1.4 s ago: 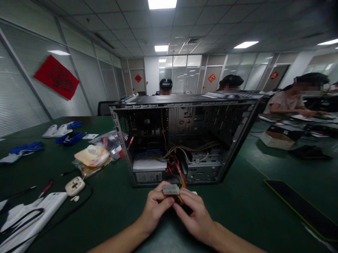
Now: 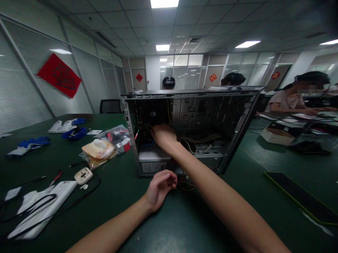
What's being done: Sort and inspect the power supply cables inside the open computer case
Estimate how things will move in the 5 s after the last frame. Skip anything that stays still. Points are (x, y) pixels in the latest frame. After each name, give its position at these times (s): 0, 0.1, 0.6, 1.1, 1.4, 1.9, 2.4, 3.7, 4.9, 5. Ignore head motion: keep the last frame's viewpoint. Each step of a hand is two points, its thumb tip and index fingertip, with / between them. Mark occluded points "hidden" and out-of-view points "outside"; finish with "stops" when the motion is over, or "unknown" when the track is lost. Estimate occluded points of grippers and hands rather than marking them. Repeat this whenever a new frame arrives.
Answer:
multicolored power cable bundle with white 24-pin connector: (151, 129) (151, 129) (147, 128) (157, 139) (152, 150) (177, 188) (185, 172) (187, 177) (183, 177) (183, 176)
left hand: (171, 175)/(174, 179) (171, 175)/(174, 179) (162, 162)/(168, 160) (149, 142)/(159, 144) (156, 156)/(161, 171) (189, 200)/(191, 197) (182, 183)/(186, 190) (185, 188)/(186, 191) (187, 187)/(188, 183) (186, 186)/(188, 182)
right hand: (152, 131)/(155, 132) (152, 130)/(154, 132) (148, 130)/(154, 135) (188, 183)/(193, 189) (187, 185)/(191, 187) (185, 190)/(188, 196) (190, 176)/(196, 193) (192, 180)/(195, 197) (189, 181)/(194, 195) (188, 181)/(194, 195)

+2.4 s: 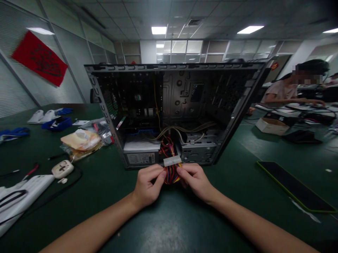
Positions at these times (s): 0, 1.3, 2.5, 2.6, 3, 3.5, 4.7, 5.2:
multicolored power cable bundle with white 24-pin connector: (172, 164) (174, 169) (170, 169) (169, 168) (168, 169) (168, 171) (162, 173) (162, 173)
left hand: (168, 175)/(171, 183) (171, 181)/(172, 184) (173, 180)/(175, 175) (172, 179)/(175, 174) (172, 179)/(175, 174) (173, 180)/(176, 176) (173, 179)/(171, 180) (171, 178)/(171, 178)
right hand: (177, 168)/(183, 186) (179, 173)/(182, 190) (175, 174)/(180, 189) (174, 173)/(181, 188) (173, 175)/(180, 190) (175, 176)/(181, 193) (172, 180)/(171, 185) (172, 181)/(173, 184)

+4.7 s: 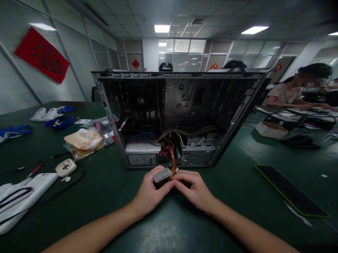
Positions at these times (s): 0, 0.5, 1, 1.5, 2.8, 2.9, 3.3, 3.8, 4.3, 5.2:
multicolored power cable bundle with white 24-pin connector: (163, 175) (163, 175) (164, 176) (162, 175) (162, 174) (169, 182) (160, 176) (137, 122) (139, 118) (136, 117)
left hand: (173, 181)/(171, 181) (171, 180)/(172, 179) (173, 182)/(171, 182) (172, 180)/(172, 179) (172, 180)/(172, 181) (176, 188)/(174, 191) (167, 188)/(169, 174) (160, 169)/(162, 173) (160, 170)/(163, 175) (158, 169)/(164, 162)
right hand: (173, 182)/(171, 186) (172, 182)/(173, 186) (172, 183)/(173, 189) (172, 181)/(171, 183) (171, 183)/(168, 187) (169, 188)/(166, 191) (165, 190)/(160, 196) (138, 128)/(143, 132) (140, 122)/(145, 124) (134, 118)/(142, 124)

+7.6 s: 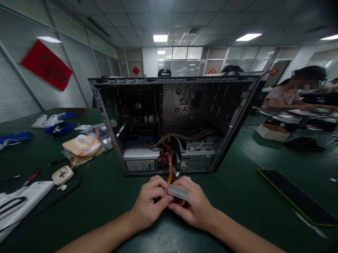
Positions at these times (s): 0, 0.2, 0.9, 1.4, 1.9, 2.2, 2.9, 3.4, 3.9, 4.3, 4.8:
multicolored power cable bundle with white 24-pin connector: (178, 193) (176, 189) (173, 184) (168, 172) (167, 174) (169, 174) (170, 177) (169, 183) (166, 186) (164, 195) (135, 139)
left hand: (173, 198)/(172, 207) (170, 194)/(174, 196) (173, 195)/(170, 192) (167, 184)/(167, 187) (169, 185)/(170, 177) (170, 185)/(173, 185) (171, 187)/(175, 183) (168, 192)/(173, 193) (167, 191)/(169, 196) (163, 201)/(164, 205) (158, 176)/(164, 177)
right hand: (170, 204)/(169, 195) (175, 198)/(168, 194) (179, 193)/(170, 198) (176, 186)/(173, 195) (176, 185)/(176, 191) (174, 186)/(175, 191) (173, 191)/(171, 192) (172, 198)/(169, 202) (176, 196)/(172, 197) (173, 203)/(173, 205) (147, 145)/(148, 145)

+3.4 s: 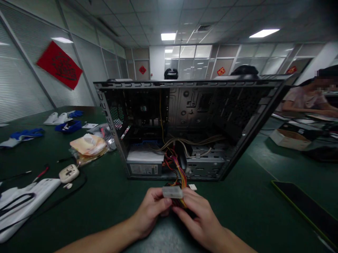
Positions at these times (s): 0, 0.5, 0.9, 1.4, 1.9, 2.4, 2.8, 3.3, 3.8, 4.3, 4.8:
multicolored power cable bundle with white 24-pin connector: (173, 193) (170, 195) (168, 205) (140, 143) (139, 125) (144, 127) (142, 126) (141, 125) (137, 126) (149, 138) (188, 198)
left hand: (172, 202)/(177, 203) (171, 203)/(172, 206) (166, 212)/(167, 217) (162, 183)/(168, 185) (163, 193)/(171, 196) (164, 196)/(171, 198) (165, 197)/(172, 200) (165, 198)/(172, 201) (146, 166)/(157, 157) (140, 139)/(150, 145) (184, 212)/(185, 213)
right hand: (176, 210)/(173, 214) (180, 207)/(176, 208) (177, 215)/(177, 216) (152, 151)/(153, 151) (141, 129)/(145, 131) (146, 130)/(150, 132) (144, 129)/(148, 131) (143, 128)/(147, 131) (141, 132)/(146, 134) (184, 195)/(192, 202) (185, 209)/(187, 211)

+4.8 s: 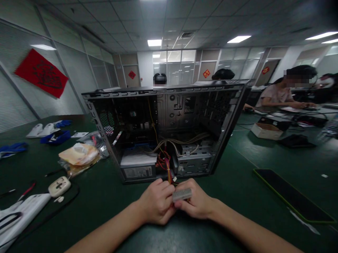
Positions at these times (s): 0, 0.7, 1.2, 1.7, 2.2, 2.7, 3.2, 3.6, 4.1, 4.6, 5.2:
multicolored power cable bundle with white 24-pin connector: (181, 194) (180, 184) (179, 183) (174, 182) (172, 182) (171, 182) (171, 179) (172, 183) (168, 186) (165, 194) (163, 193)
left hand: (178, 208)/(180, 209) (172, 188)/(174, 202) (170, 187)/(170, 191) (171, 190)/(173, 192) (173, 190)/(177, 191) (174, 191)/(179, 191) (172, 188)/(174, 195) (175, 189)/(174, 190) (174, 192)/(174, 194) (179, 200)/(178, 206) (177, 198)/(177, 190)
right hand: (177, 204)/(182, 207) (171, 194)/(169, 196) (172, 198)/(169, 198) (175, 194)/(177, 204) (177, 195)/(177, 202) (177, 196)/(174, 197) (174, 188)/(173, 194) (173, 192)/(171, 196) (173, 195)/(171, 197) (172, 200)/(175, 207) (174, 199)/(171, 202)

